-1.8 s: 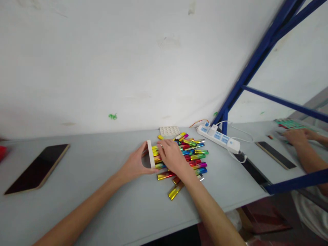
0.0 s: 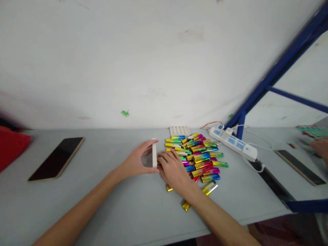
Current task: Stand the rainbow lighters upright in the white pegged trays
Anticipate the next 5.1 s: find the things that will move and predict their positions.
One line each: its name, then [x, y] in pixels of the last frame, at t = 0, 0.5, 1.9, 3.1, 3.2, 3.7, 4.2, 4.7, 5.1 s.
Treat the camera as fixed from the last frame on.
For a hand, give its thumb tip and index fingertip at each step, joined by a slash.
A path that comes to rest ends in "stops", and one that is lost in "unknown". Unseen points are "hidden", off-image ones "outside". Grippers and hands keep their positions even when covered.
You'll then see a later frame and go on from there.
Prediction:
white pegged tray: [154, 154] [151, 140] [160, 130] stops
white pegged tray: [180, 131] [180, 131] [180, 131] [135, 153] [137, 153] [137, 156] [144, 163] [145, 163] [148, 163]
bunch of rainbow lighters: [164, 159] [171, 162] [176, 167] stops
magenta and gold lighter: hidden hidden hidden hidden hidden [197, 138] [199, 140] [206, 131] [188, 130]
left hand: [158, 170]/[158, 142] [145, 146]/[146, 143] [152, 135]/[152, 130] [133, 158]/[130, 146] [133, 159]/[131, 146] [128, 161]/[127, 150] [133, 168]/[134, 155] [132, 167]/[135, 155] [137, 171]/[138, 156]
right hand: [157, 164]/[155, 162] [158, 168]/[156, 165] [188, 130]/[187, 124] [190, 133]/[187, 128] [202, 133]/[198, 129] [202, 139]/[200, 135] [201, 144]/[201, 140] [201, 129]/[203, 130] [183, 129]/[184, 131]

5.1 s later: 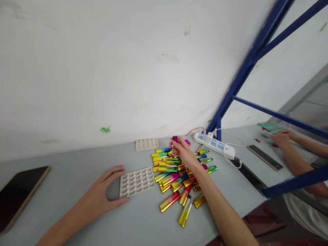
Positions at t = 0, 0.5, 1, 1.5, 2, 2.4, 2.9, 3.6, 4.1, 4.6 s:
white pegged tray: [137, 182] [142, 181] [144, 181] [142, 182] [143, 185] [144, 183] [141, 177] [142, 179] stops
magenta and gold lighter: [176, 141] [158, 152] [129, 166] [112, 175] [108, 176] stops
green and gold lighter: hidden hidden hidden hidden hidden [173, 153] [167, 148] [147, 158] [150, 165] [138, 174]
left hand: [125, 194]/[124, 176] [133, 195]/[131, 175] [128, 197]/[128, 175] [129, 197]/[130, 175] [128, 200]/[131, 177] [130, 198]/[131, 176] [130, 192]/[127, 173] [131, 195]/[129, 176] stops
right hand: [171, 141]/[172, 141] [157, 142]/[163, 156] [134, 163]/[135, 163] [126, 171]/[131, 169] [135, 171]/[135, 165] [171, 159]/[170, 157] [162, 152]/[163, 147] [136, 155]/[144, 166] [139, 165]/[146, 172] [128, 171]/[140, 178]

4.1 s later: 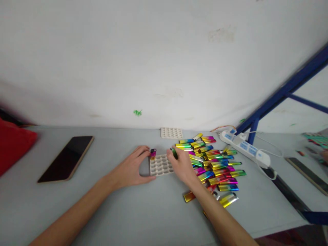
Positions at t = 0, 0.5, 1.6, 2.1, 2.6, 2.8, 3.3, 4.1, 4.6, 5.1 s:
green and gold lighter: [174, 152] [162, 159] [154, 157] stops
silver and gold lighter: [197, 137] [197, 137] [197, 137] [197, 137] [177, 143] [177, 153] [175, 157] [161, 162] [153, 162] [153, 159]
right hand: [164, 150]/[170, 158] [156, 154]/[165, 163] [196, 135]/[189, 134] [196, 136]/[195, 137] [170, 140]/[175, 149] [163, 149]/[178, 160] [163, 154]/[172, 163] [156, 160]/[160, 167] [153, 165]/[155, 163] [197, 138]/[195, 137]

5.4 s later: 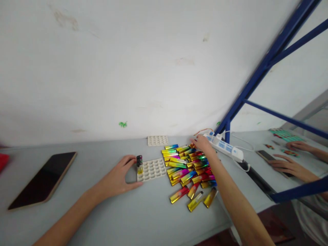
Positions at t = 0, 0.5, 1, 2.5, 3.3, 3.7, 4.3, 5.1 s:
red and gold lighter: hidden [197, 146] [197, 146] [154, 164] [142, 171] [141, 169] stops
green and gold lighter: hidden hidden hidden hidden hidden hidden [180, 162] [172, 156]
right hand: [193, 139]/[197, 138] [195, 145]/[197, 141] [195, 145]/[195, 144] [153, 161]/[157, 169] [136, 175]/[142, 171] [160, 161]/[164, 163] [183, 165]/[181, 163] [173, 155]/[172, 149]

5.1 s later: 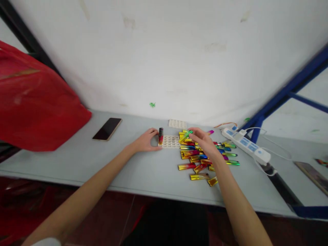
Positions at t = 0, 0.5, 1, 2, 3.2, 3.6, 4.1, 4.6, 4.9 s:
white pegged tray: [169, 141] [170, 141] [169, 140] [169, 141] [169, 140] [171, 140] [168, 147] stops
green and gold lighter: [186, 136] [185, 135] [177, 130] [179, 135] [157, 145] stops
silver and gold lighter: hidden hidden hidden hidden hidden [195, 143] [183, 128] [170, 133] [173, 136]
right hand: [187, 135]/[187, 131] [183, 130]/[180, 128] [170, 125]/[173, 134] [171, 132]/[175, 140] [167, 140]/[168, 140] [195, 143]/[193, 141] [185, 123]/[187, 128] [163, 128]/[169, 140] [167, 135]/[172, 142]

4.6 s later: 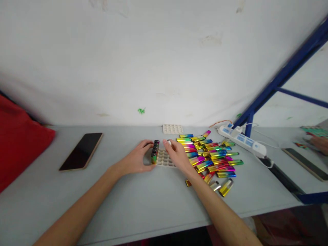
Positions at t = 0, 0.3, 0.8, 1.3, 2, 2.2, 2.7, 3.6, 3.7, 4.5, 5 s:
silver and gold lighter: [170, 143] [173, 145] [167, 146] [162, 146] stops
blue and gold lighter: [186, 135] [186, 135] [186, 135] [186, 135] [186, 135] [186, 135] [186, 136] [180, 133] [173, 131] [169, 142] [165, 145]
right hand: [160, 138]/[169, 150] [165, 144]/[172, 152] [162, 142]/[166, 149] [159, 149]/[160, 151] [188, 141]/[186, 142] [188, 140]/[186, 139] [189, 138]/[185, 135] [174, 123]/[173, 131] [165, 127]/[167, 137] [162, 141]/[164, 148] [161, 148]/[163, 151]

